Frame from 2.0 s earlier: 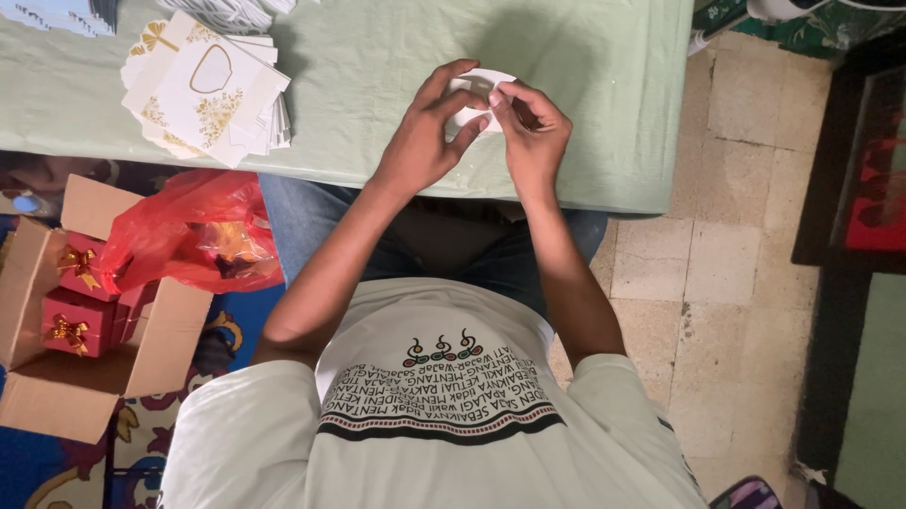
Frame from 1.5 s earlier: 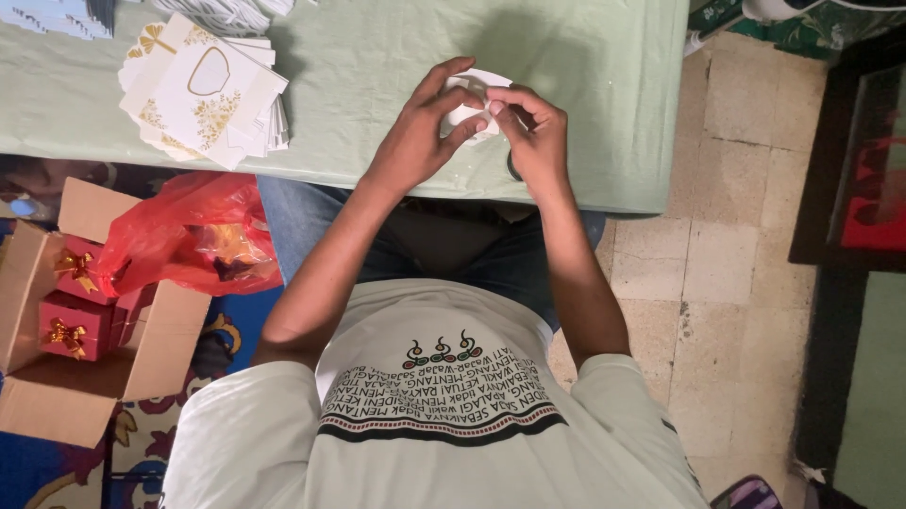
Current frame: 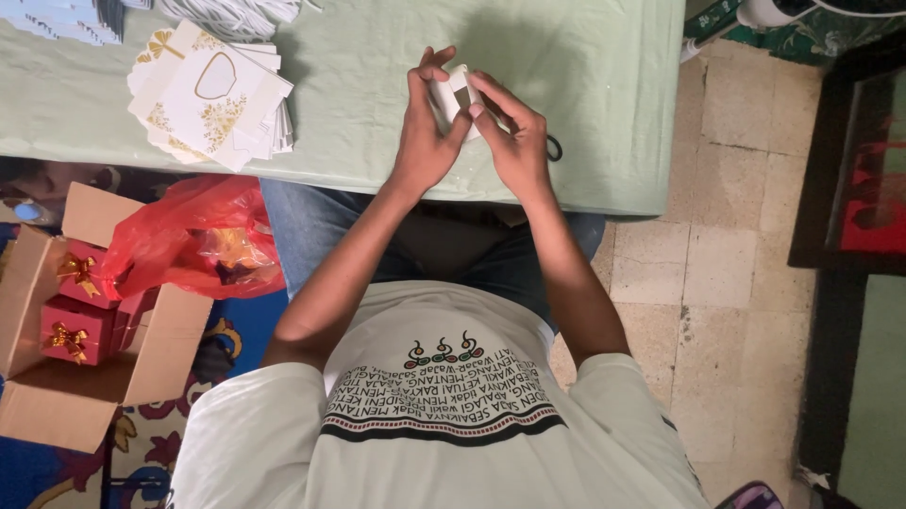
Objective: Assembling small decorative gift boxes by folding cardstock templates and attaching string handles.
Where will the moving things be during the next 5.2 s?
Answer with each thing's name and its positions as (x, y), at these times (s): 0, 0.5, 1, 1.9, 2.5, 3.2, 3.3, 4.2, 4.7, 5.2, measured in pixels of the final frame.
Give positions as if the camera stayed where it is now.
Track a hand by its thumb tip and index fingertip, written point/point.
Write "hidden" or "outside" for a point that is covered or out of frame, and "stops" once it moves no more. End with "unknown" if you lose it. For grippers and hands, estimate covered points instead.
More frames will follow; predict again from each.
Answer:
left hand: (473, 103)/(447, 82) (483, 138)/(444, 62) (481, 146)/(462, 96) (480, 145)/(472, 107) (481, 143)/(470, 106) (481, 140)/(462, 85) (479, 140)/(462, 91) (477, 144)/(465, 83) (474, 149)/(459, 64) (474, 151)/(461, 81)
right hand: (473, 107)/(471, 78) (471, 102)/(460, 58) (471, 102)/(464, 73) (476, 111)/(483, 81) (483, 104)/(487, 75) (482, 103)/(483, 70) (478, 102)/(481, 67) (478, 95)/(481, 63) (485, 90)/(473, 77) (485, 96)/(473, 87)

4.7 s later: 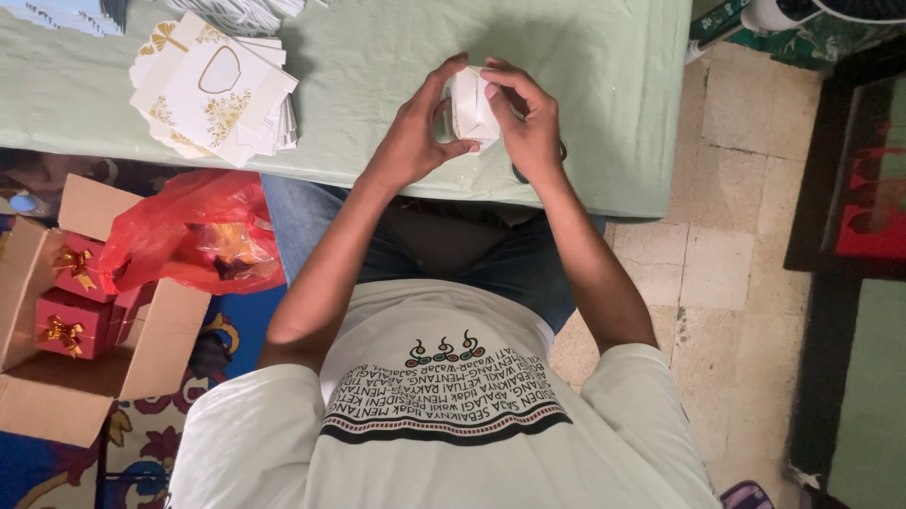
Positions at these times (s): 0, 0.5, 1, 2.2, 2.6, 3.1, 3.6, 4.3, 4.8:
left hand: (480, 148)/(466, 62) (479, 150)/(469, 80) (478, 150)/(474, 83) (478, 151)/(469, 70) (478, 151)/(463, 66) (483, 152)/(464, 74) (484, 122)/(458, 66) (477, 108)/(456, 63) (467, 101)/(463, 63)
right hand: (492, 89)/(480, 76) (492, 95)/(480, 86) (493, 99)/(477, 76) (494, 103)/(487, 82) (495, 95)/(486, 84) (491, 99)/(486, 98) (494, 94)/(497, 61) (491, 98)/(491, 80) (494, 101)/(488, 98)

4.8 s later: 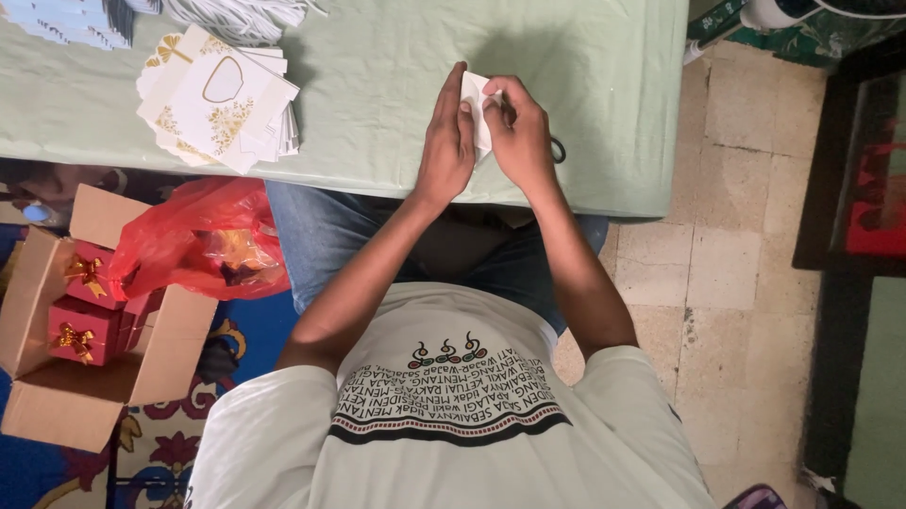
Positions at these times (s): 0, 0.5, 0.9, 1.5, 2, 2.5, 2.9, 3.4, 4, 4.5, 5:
white and gold cardstock gift box: (477, 112) (479, 112) (479, 112) (479, 114) (473, 117) (457, 119) (467, 115) (474, 104) (462, 120) (474, 117) (472, 96)
left hand: (465, 104)/(460, 66) (466, 105)/(464, 64) (466, 106)/(459, 64) (473, 107)/(459, 64) (453, 106)/(440, 62) (442, 102)/(440, 92) (445, 112)/(453, 82) (441, 101)/(452, 79) (434, 110)/(429, 109) (456, 122)/(441, 113) (462, 147)/(450, 87)
right hand: (492, 103)/(485, 101) (492, 100)/(503, 69) (490, 98)/(489, 66) (502, 92)/(496, 62) (500, 101)/(482, 61) (482, 110)/(495, 91) (470, 113)/(490, 91) (451, 129)/(494, 93) (443, 142)/(501, 92) (458, 136)/(490, 91) (449, 144)/(482, 110)

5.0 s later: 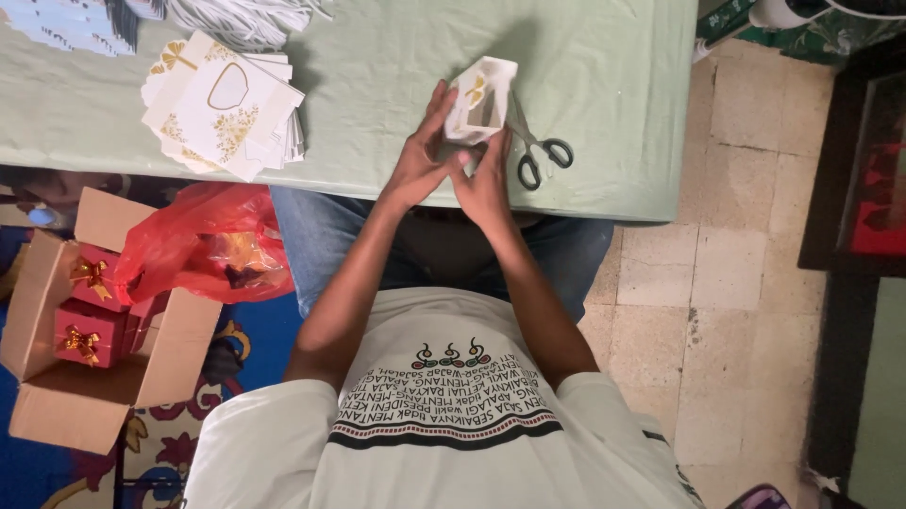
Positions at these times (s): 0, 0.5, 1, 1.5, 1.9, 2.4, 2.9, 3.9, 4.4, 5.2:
white and gold cardstock gift box: (478, 102) (487, 97) (474, 87) (473, 91) (455, 71) stops
white string handle: hidden hidden hidden hidden hidden hidden outside outside outside (347, 61)
left hand: (468, 153)/(456, 92) (455, 127)/(464, 114) (462, 128)/(442, 83) (455, 133)/(432, 89) (294, 39)/(301, 25) outside outside outside outside outside
right hand: (454, 149)/(488, 115) (473, 135)/(497, 105) (486, 120)/(481, 96) (495, 120)/(515, 92) (361, 106)/(363, 98) outside outside outside outside (232, 32)/(250, 15)

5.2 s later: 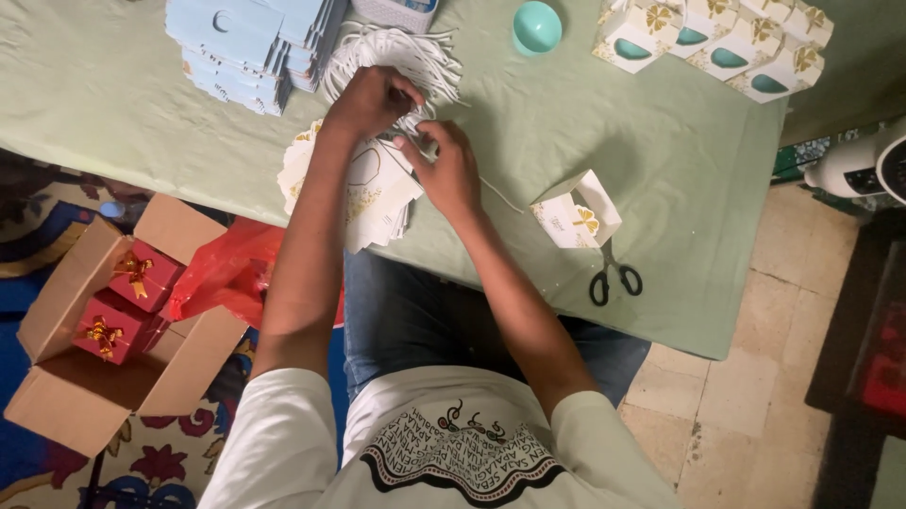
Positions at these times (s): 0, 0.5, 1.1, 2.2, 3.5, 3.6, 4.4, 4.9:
white string handle: (488, 185) (456, 116) (461, 116) (471, 129) (502, 175) (503, 174) (509, 181) (490, 190)
left hand: (410, 100)/(424, 104) (414, 114)/(420, 111) (431, 116)/(443, 99) (438, 125)/(441, 113) (431, 117)/(439, 117) (433, 117)/(438, 117) (430, 113)/(439, 117) (482, 130)/(484, 130)
right hand: (399, 144)/(415, 130) (465, 116)/(457, 125) (475, 121)/(456, 120) (487, 121)/(481, 123) (450, 126)/(445, 124) (448, 121)/(445, 124) (474, 114)/(469, 119) (501, 200)/(492, 190)

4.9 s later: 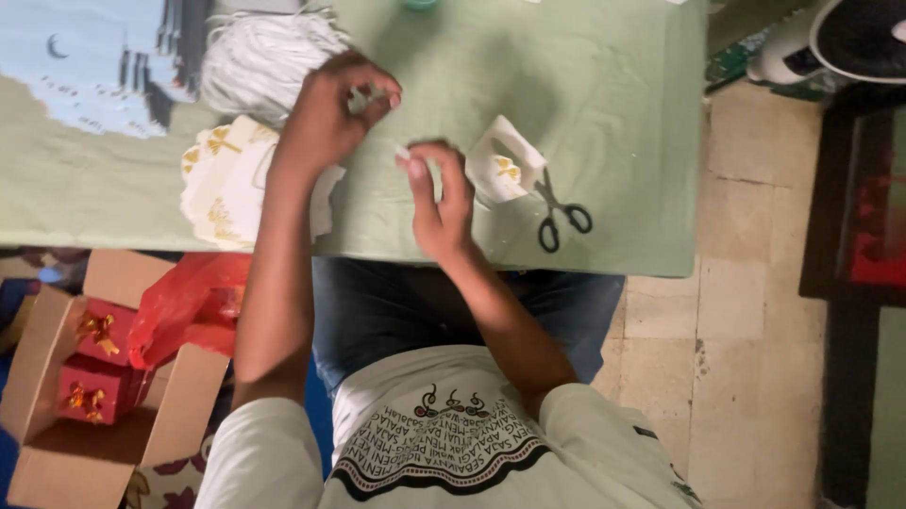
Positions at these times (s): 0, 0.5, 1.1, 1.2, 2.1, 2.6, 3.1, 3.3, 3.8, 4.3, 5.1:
white and gold cardstock gift box: (505, 161) (526, 165) (513, 184) (507, 188) (489, 193) (489, 190) (494, 190) (491, 189) (491, 191) (498, 191) (507, 191)
white string handle: (408, 156) (510, 274) (504, 265) (505, 259) (494, 253) (492, 251) (493, 253) (492, 251) (493, 251) (496, 254) (509, 255)
left hand: (396, 97)/(397, 97) (559, 215)/(547, 190) (542, 199)/(519, 206) (537, 193)/(518, 198) (503, 201)/(499, 213) (502, 203)/(501, 211) (509, 201)/(499, 219) (495, 183)/(491, 212) (486, 211)/(504, 215) (506, 203)/(507, 211) (524, 212)/(518, 214)
right hand: (419, 164)/(412, 156) (563, 231)/(556, 223) (545, 218)/(542, 208) (540, 217)/(538, 206) (521, 218)/(520, 208) (518, 215)/(519, 210) (517, 217)/(517, 214) (519, 215)/(519, 212) (520, 223)/(517, 216) (527, 224)/(523, 217) (537, 217)/(552, 192)

